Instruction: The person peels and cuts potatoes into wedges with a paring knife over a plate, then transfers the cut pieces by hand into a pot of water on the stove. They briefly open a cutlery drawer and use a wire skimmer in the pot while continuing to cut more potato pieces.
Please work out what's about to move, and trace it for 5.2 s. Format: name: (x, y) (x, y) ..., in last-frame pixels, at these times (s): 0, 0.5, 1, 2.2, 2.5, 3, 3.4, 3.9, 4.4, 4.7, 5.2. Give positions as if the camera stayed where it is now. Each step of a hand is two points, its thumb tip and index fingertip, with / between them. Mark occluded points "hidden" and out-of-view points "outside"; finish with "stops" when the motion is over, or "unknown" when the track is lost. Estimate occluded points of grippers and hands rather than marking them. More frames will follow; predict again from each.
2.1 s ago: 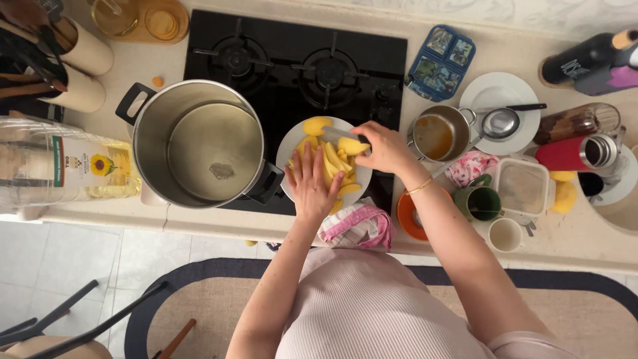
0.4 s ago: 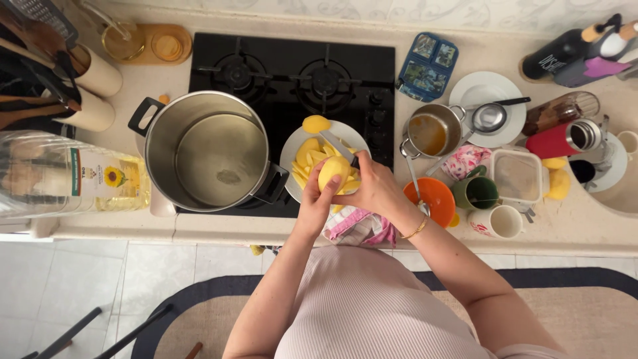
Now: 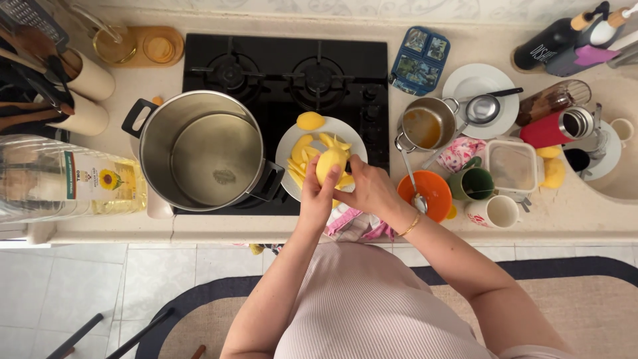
paring knife: (346, 163) (322, 165) (347, 180) (338, 163) (331, 171) (327, 166) (324, 173) (329, 166) (330, 168) (323, 176) (332, 163)
large peeled potato: (331, 166) (326, 154) (316, 165) (328, 180) (324, 182) (318, 179) (318, 177) (320, 179) (322, 177) (315, 171) (324, 176)
large flat potato half: hidden hidden (342, 180) (356, 160) stops
left hand: (334, 168)/(330, 153) (329, 159)/(322, 146) (316, 160)/(315, 153) (320, 169)/(327, 167) (313, 170)/(322, 164) (306, 169)/(314, 162) (306, 168)/(313, 162) (308, 168)/(316, 161) (312, 169)/(321, 162) (306, 164)/(309, 156) (316, 167)/(323, 157)
right hand: (331, 192)/(353, 168) (331, 183)/(339, 175) (339, 185)/(346, 189) (326, 206)/(341, 175) (320, 202)/(336, 181) (316, 204)/(334, 184) (318, 195)/(331, 187) (320, 197)/(335, 184) (322, 195)/(338, 185) (328, 184)/(333, 194) (324, 197)/(339, 181)

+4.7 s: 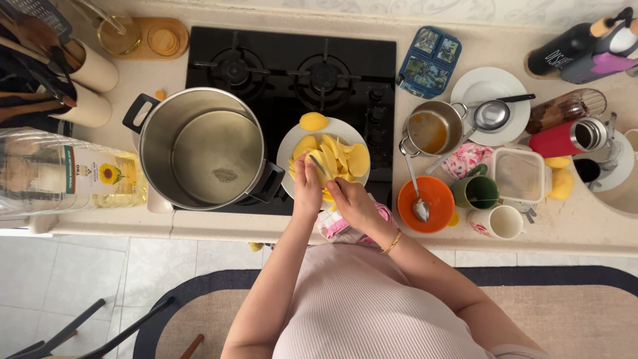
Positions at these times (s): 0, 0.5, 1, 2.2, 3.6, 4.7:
paring knife: (325, 175) (335, 162) (329, 171) (330, 168) (333, 169) (339, 166)
large peeled potato: (317, 170) (327, 175) (326, 172) (327, 172) stops
left hand: (309, 161)/(311, 154) (318, 166)/(326, 155) (315, 164)/(320, 155) (318, 166)/(322, 158) (321, 167)/(324, 158) (325, 170)/(328, 159)
right hand: (330, 183)/(335, 193) (326, 196)/(342, 180) (330, 187)/(336, 184) (328, 190)/(340, 185) stops

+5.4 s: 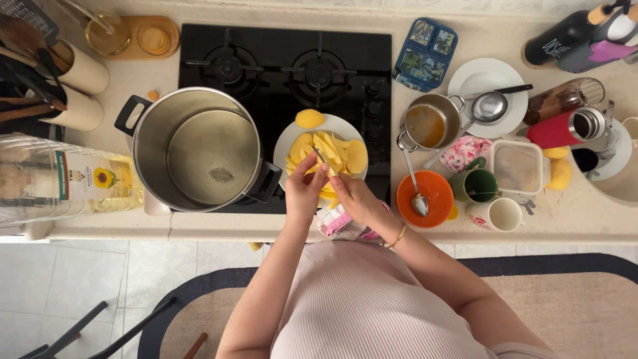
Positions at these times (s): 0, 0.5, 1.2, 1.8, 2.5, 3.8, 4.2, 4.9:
paring knife: (326, 168) (329, 172) (393, 148) (386, 165) (407, 152) (373, 146) (400, 150) (335, 170)
large flat potato half: (356, 156) (356, 156) (356, 156) (356, 156) (356, 156) (364, 160) (368, 160) (329, 189)
thin potato wedge: hidden hidden (379, 174) (385, 176) (394, 151) (236, 171) stops
left hand: (325, 167)/(318, 155) (326, 168)/(316, 157) (327, 166)/(323, 158) (329, 166)/(327, 157) (330, 170)/(327, 160) (336, 181)/(333, 172) (341, 172)/(338, 164) (319, 189)/(326, 181)
right hand: (333, 177)/(331, 183) (337, 170)/(341, 193) (380, 166)/(389, 160) (388, 182)/(393, 171) (398, 155)/(405, 159) (358, 169)/(378, 161) (376, 161)/(380, 158) (332, 216)/(335, 177)

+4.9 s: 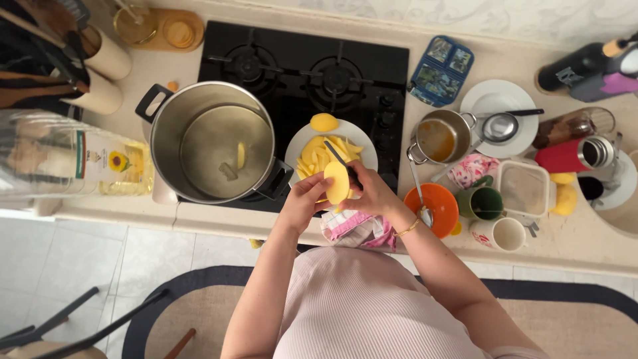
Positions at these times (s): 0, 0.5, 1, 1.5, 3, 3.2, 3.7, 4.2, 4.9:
paring knife: (344, 164) (335, 182) (338, 168) (334, 171) (343, 177) (343, 172) (339, 182) (344, 173) (340, 179)
right hand: (337, 207)/(343, 171) (338, 188)/(348, 192) (334, 199)/(346, 184) (332, 201)/(350, 191) (338, 193)/(345, 191) (337, 200)/(348, 189) (340, 188)/(344, 197) (340, 199)/(351, 192) (346, 186)/(341, 192)

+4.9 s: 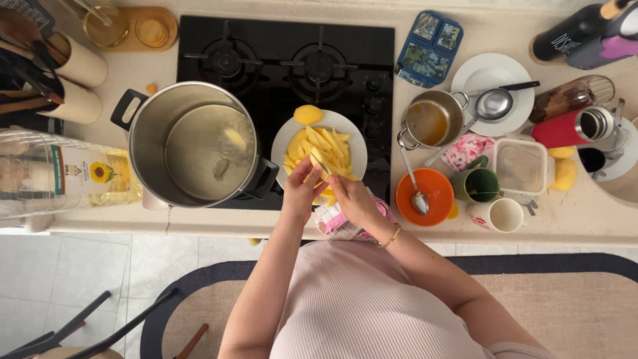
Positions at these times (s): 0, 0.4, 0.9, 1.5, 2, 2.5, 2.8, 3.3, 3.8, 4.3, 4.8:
paring knife: (326, 170) (328, 170) (330, 164) (324, 169) (327, 178) (329, 166) (329, 167) (330, 167) (328, 168) (331, 183) (349, 165)
large flat potato half: (320, 164) (319, 165) (326, 175) (322, 170) (319, 164) (318, 167) (318, 167) (321, 167) (319, 165) (322, 170) hidden
left hand: (317, 166)/(318, 156) (316, 166)/(314, 153) (320, 175)/(324, 162) (322, 172)/(318, 159) (324, 167)/(313, 159) (315, 164)/(316, 163) (319, 165)/(318, 163) (321, 167)/(321, 166) (320, 166)/(320, 167) (323, 170)/(322, 169) (320, 166)/(314, 156)
right hand: (332, 177)/(329, 183) (338, 167)/(338, 191) (322, 200)/(341, 181) (330, 180)/(332, 189) (333, 176)/(332, 193) (327, 178)/(339, 182) (326, 178)/(343, 186) (329, 177)/(343, 185) (326, 175)/(340, 188) (334, 174)/(345, 197) (349, 145)/(348, 176)

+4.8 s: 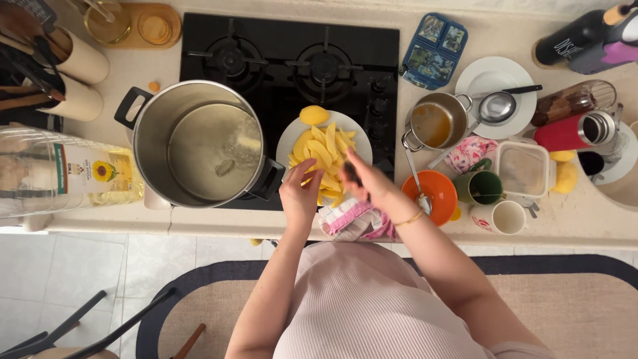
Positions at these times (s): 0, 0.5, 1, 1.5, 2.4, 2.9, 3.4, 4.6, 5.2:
paring knife: (349, 170) (302, 109) (324, 145) (348, 152) (314, 176) (365, 171) (384, 142) (316, 164) (317, 157)
small peeled potato: (314, 115) (310, 120) (325, 165) (326, 171) (327, 160) (304, 162) (333, 166) (313, 170) (314, 172)
small potato half: hidden hidden hidden hidden hidden (342, 179) (362, 164) (350, 153) (350, 153)
left hand: (320, 171)/(314, 161) (320, 170)/(307, 155) (317, 162)/(318, 148) (331, 172)/(327, 156) (336, 163)/(326, 144) (312, 164)/(302, 153) (332, 167)/(335, 157) (305, 170)/(311, 164) (305, 173)/(313, 166)
right hand: (350, 150)/(348, 181) (315, 131)/(309, 107) (337, 176)/(324, 143) (323, 192)/(351, 149) (325, 188)/(331, 178) (346, 186)/(374, 190) (372, 153)/(371, 166) (314, 193)/(327, 175) (311, 200)/(329, 173)

